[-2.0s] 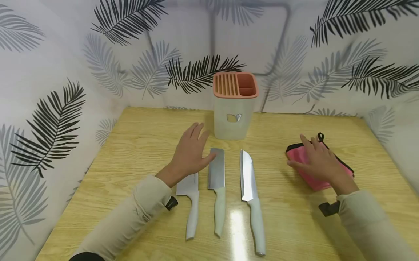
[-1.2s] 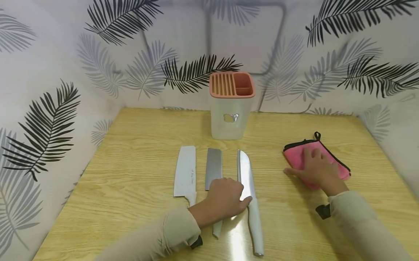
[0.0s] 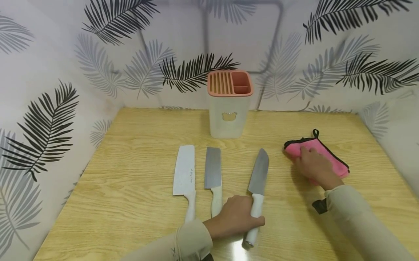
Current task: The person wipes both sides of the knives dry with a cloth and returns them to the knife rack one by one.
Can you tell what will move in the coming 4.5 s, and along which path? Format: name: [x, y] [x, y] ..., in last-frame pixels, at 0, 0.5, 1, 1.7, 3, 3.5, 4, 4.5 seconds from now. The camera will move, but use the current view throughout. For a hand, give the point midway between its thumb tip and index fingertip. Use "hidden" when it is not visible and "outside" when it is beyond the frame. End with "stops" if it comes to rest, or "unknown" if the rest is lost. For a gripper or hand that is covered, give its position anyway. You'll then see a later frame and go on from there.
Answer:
pointed santoku knife with white handle: [257, 191] [262, 190] [259, 180] [258, 169] [254, 173] [260, 171] [255, 166] [251, 180]
pink cloth with black trim: [316, 157] [318, 154] [318, 154] [296, 131] [259, 142] [274, 124] [304, 119] [258, 151]
left hand: [254, 212] [260, 210] [261, 199] [263, 187] [258, 188] [259, 192] [256, 188] [258, 182]
right hand: [293, 151] [295, 152] [295, 151] [298, 128] [253, 150] [273, 130] [303, 109] [260, 152]

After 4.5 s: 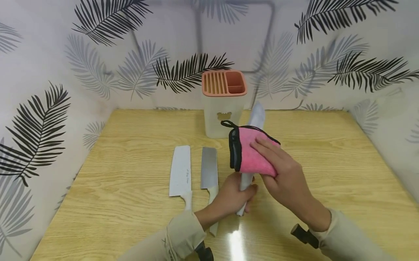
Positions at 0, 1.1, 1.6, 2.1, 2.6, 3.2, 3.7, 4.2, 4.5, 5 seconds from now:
pointed santoku knife with white handle: [247, 178] [255, 167] [259, 173] [252, 167] [246, 190] [252, 167] [258, 167] [260, 164] [252, 158] [245, 185]
pink cloth with black trim: [253, 150] [262, 134] [277, 125] [298, 124] [249, 160] [258, 139] [277, 120] [315, 114] [279, 137] [256, 153]
left hand: [253, 181] [254, 189] [254, 195] [254, 188] [254, 187] [253, 185] [256, 189] [256, 176] [255, 177] [251, 186]
right hand: [255, 151] [260, 140] [275, 129] [296, 123] [247, 165] [255, 144] [275, 124] [316, 112] [283, 139] [253, 156]

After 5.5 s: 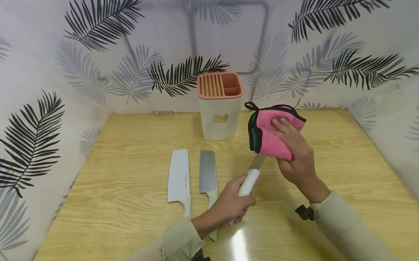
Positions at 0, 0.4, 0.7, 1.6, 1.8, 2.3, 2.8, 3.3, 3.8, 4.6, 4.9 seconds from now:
pointed santoku knife with white handle: [255, 167] [260, 169] [259, 163] [253, 162] [268, 119] [250, 168] [257, 166] [256, 161] [263, 122] [258, 165] [257, 164]
pink cloth with black trim: [274, 132] [308, 124] [300, 129] [289, 135] [255, 162] [266, 139] [290, 118] [307, 125] [253, 161] [285, 128] [315, 122]
left hand: [252, 192] [256, 189] [260, 180] [254, 182] [251, 182] [247, 183] [249, 188] [253, 176] [246, 182] [252, 187] [252, 184]
right hand: [271, 135] [305, 120] [298, 125] [289, 138] [258, 162] [263, 142] [290, 117] [314, 119] [254, 163] [285, 129] [308, 123]

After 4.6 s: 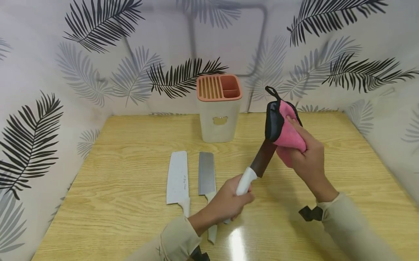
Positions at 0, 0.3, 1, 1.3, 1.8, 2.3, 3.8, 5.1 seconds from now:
pointed santoku knife with white handle: [257, 167] [256, 165] [278, 124] [262, 169] [268, 171] [275, 118] [248, 182] [247, 187]
pink cloth with black trim: [284, 130] [313, 124] [260, 158] [270, 143] [295, 127] [256, 152] [301, 134] [290, 141]
left hand: [251, 189] [251, 186] [253, 186] [254, 189] [258, 192] [252, 182] [249, 190] [246, 198]
right hand: [283, 131] [306, 124] [262, 161] [271, 147] [294, 125] [258, 153] [301, 129] [291, 137]

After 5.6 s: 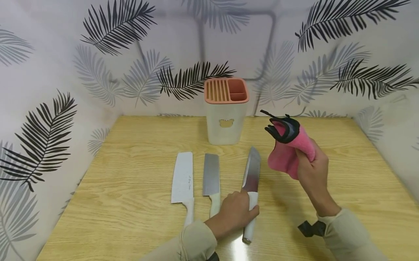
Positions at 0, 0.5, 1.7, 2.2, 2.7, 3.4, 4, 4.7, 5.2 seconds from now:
pointed santoku knife with white handle: [251, 190] [251, 199] stops
rectangular steel knife with cream handle: [213, 192] [211, 184] [234, 175] [238, 186] [246, 176] [255, 130] [238, 187] [260, 126] [250, 177]
pink cloth with black trim: [290, 145] [291, 146] [272, 152] [248, 158] [286, 136] [245, 167] [253, 154] [246, 158] [272, 132]
left hand: [250, 200] [229, 202] [239, 189] [242, 190] [242, 194] [243, 192] [242, 186] [245, 180] [244, 196]
right hand: [290, 141] [291, 143] [271, 148] [250, 161] [290, 129] [245, 171] [252, 157] [244, 160] [274, 134]

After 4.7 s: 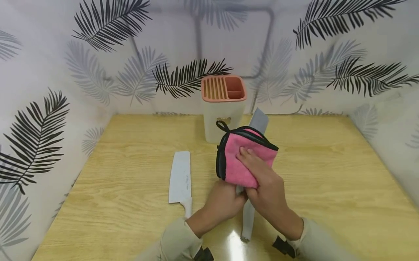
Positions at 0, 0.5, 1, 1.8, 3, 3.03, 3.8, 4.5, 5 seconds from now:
rectangular steel knife with cream handle: [258, 124] [248, 175] [241, 165] [231, 184] [236, 198] [236, 199] [246, 178] [223, 177] [224, 180]
pink cloth with black trim: [244, 157] [269, 131] [292, 138] [246, 157] [244, 166] [244, 166] [276, 141] [288, 145] [284, 149]
left hand: [244, 179] [243, 194] [248, 181] [242, 192] [244, 185] [244, 186] [243, 190] [224, 184] [224, 191]
right hand: [242, 159] [272, 132] [295, 130] [247, 162] [244, 168] [243, 168] [275, 135] [288, 137] [285, 140]

